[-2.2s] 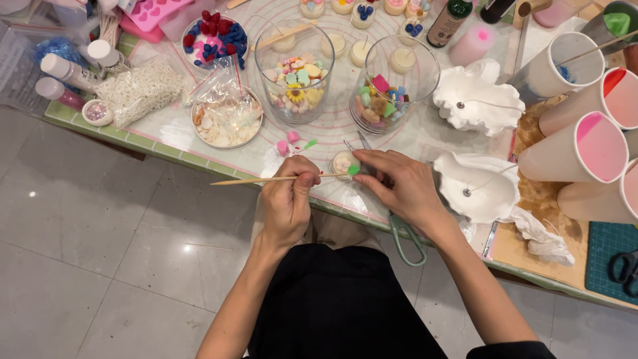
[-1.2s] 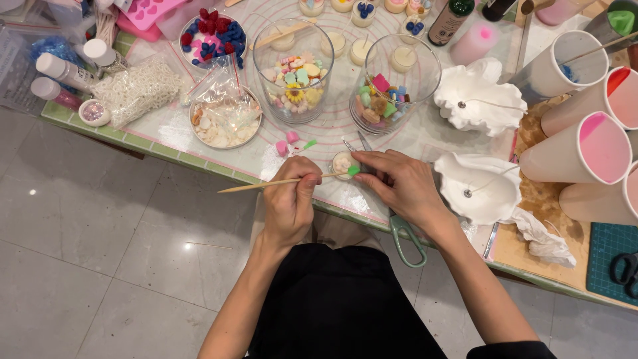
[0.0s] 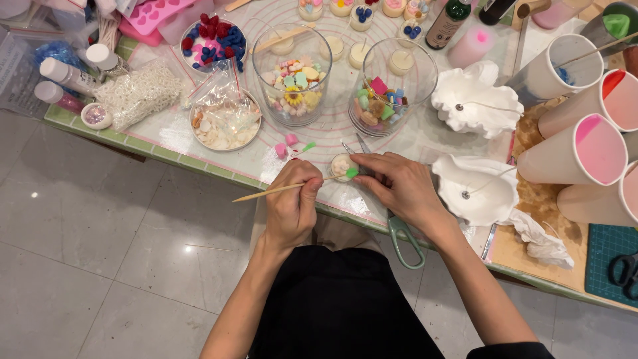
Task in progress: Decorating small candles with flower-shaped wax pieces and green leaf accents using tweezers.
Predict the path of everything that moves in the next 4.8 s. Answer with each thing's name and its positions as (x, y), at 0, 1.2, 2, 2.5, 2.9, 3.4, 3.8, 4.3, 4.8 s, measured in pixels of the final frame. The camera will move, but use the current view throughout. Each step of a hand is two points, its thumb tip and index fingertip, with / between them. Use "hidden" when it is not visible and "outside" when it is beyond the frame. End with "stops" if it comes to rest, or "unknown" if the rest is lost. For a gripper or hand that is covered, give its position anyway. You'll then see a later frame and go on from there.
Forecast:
wooden skewer: (287, 188) (209, 113) (224, 103) stops
tealight with flower and green leaf: (342, 167) (346, 166) (346, 166) (343, 124) (351, 6) (379, 12) (384, 21) (387, 26) (387, 26)
left hand: (321, 175)/(318, 180) (202, 109)/(207, 80) (341, 188)/(337, 136) (342, 149)/(348, 68) (339, 30)/outside (368, 39)/outside (371, 46)/outside (356, 6)/outside (316, 69)/(324, 42)
right hand: (356, 182)/(354, 157) (347, 190)/(349, 137) (374, 183)/(375, 150) (370, 175)/(367, 155) (352, 180)/(349, 162) (340, 189)/(337, 167) (339, 183)/(337, 164) (341, 181)/(338, 158) (340, 180)/(337, 164)

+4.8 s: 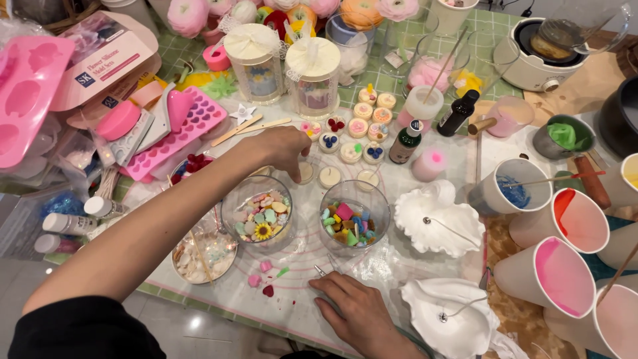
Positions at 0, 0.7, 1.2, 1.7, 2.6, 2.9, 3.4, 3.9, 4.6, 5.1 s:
plain white tealight: (304, 172) (307, 169) (309, 172) (305, 162) (331, 171) (330, 163) (276, 249) (302, 299) (314, 294) (314, 298)
left hand: (295, 182)/(301, 155) (298, 185)/(304, 161) (300, 193)/(307, 162) (299, 176)/(300, 156) (320, 182)/(332, 164) (319, 176)/(328, 153) (266, 268)/(280, 229) (301, 314)/(300, 286) (312, 314)/(302, 280) (304, 316)/(293, 287)
right hand: (318, 303)/(314, 286) (316, 299)/(312, 282) (317, 301)/(312, 286) (318, 303)/(313, 288) (321, 300)/(318, 287) (322, 299)/(319, 285) (323, 296)/(320, 281) (341, 323)/(336, 297) (331, 324)/(332, 287) (315, 316)/(321, 282)

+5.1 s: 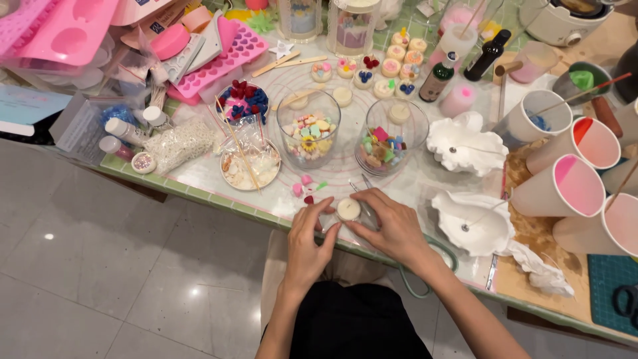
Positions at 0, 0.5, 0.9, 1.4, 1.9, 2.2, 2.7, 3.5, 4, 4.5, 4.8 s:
pale pink wax flower: hidden hidden hidden hidden hidden hidden hidden (338, 183) (334, 210) (333, 220) (349, 237)
left hand: (338, 225)/(331, 197) (289, 136)/(293, 123) (312, 138)/(326, 138) (291, 128)/(299, 125) (292, 123)/(303, 118) (306, 122)/(308, 112) (316, 121)/(306, 110) (332, 179)/(331, 186) (330, 205)/(328, 211) (325, 217)/(325, 222) (341, 234)/(344, 236)
right hand: (348, 224)/(354, 197) (346, 223)/(353, 198) (344, 224)/(352, 200) (344, 223)/(352, 200) (345, 222)/(353, 199) (345, 223)/(352, 199) (345, 223)/(352, 199) (343, 224)/(350, 200) (341, 226)/(348, 201) (350, 229)/(356, 198) (356, 251)/(356, 222)

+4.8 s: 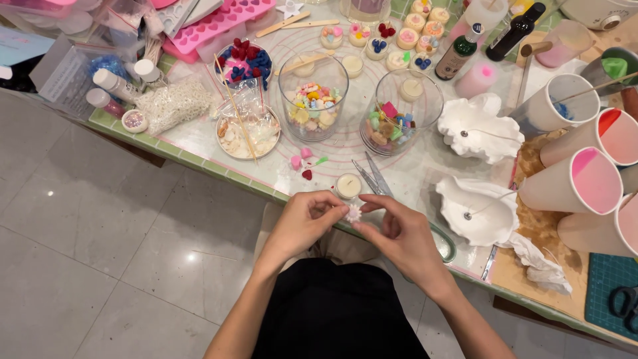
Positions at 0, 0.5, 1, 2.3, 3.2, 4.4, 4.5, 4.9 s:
wooden skewer: (235, 107) (235, 107) (238, 103) (374, 191) (375, 197) (317, 205) (312, 232) (336, 268)
pale pink wax flower: (353, 213) (360, 210) (362, 210) hidden hidden (368, 208) (373, 204) (379, 200)
left hand: (344, 210)/(347, 211) (256, 143)/(254, 144) (259, 132)/(258, 137) (366, 205)/(365, 203) (366, 208)/(366, 205) (357, 206)/(361, 204) (356, 210)/(362, 206) (364, 216)/(377, 209)
right hand: (358, 228)/(362, 198) (362, 222)/(368, 205) (364, 225)/(366, 206) (365, 225)/(368, 207) (364, 225)/(367, 207) (374, 223)/(374, 200) (386, 221)/(379, 203) (393, 211)/(382, 198)

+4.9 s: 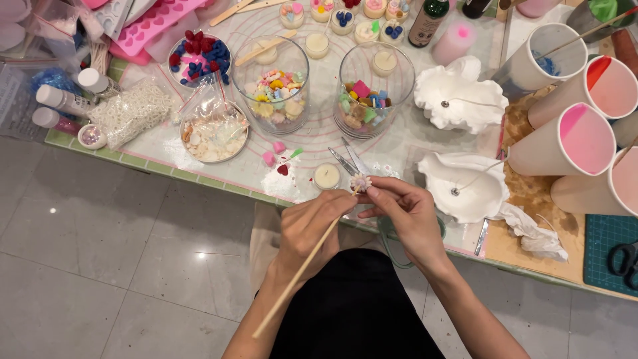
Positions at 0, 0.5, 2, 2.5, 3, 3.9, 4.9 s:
wooden skewer: (302, 269) (338, 265) (336, 253) (349, 246) (358, 246) (360, 245) (369, 240)
left hand: (338, 204)/(349, 197) (345, 205)/(353, 194) (347, 207)/(362, 188) (362, 201)/(360, 193) (360, 201)/(363, 188) (362, 197)/(363, 188) (365, 195)/(361, 189)

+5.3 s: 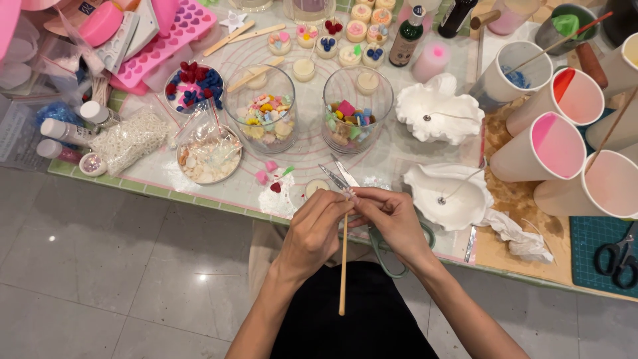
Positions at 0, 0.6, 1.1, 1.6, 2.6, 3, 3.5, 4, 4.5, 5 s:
wooden skewer: (344, 257) (359, 261) (373, 264) (151, 173) (181, 114) stops
pale pink wax flower: (349, 193) (347, 190) (347, 190) (351, 190) (356, 190) (358, 190) (355, 190) (353, 189) (351, 196) (354, 207)
left hand: (338, 214)/(349, 199) (343, 210)/(350, 199) (356, 212)/(350, 204) (171, 198)/(167, 191) (350, 200)/(347, 192) (338, 198)/(342, 184) (344, 199)/(345, 194) (345, 198)/(344, 194) (341, 199)/(342, 200) (347, 209)/(347, 208)
right hand: (358, 199)/(345, 192) (356, 199)/(347, 186) (354, 200)/(347, 188) (368, 189)/(351, 187) (367, 199)/(357, 187) (367, 198)/(360, 185) (359, 204)/(356, 179) (364, 193)/(354, 183) (370, 192)/(361, 183) (372, 197)/(362, 200)

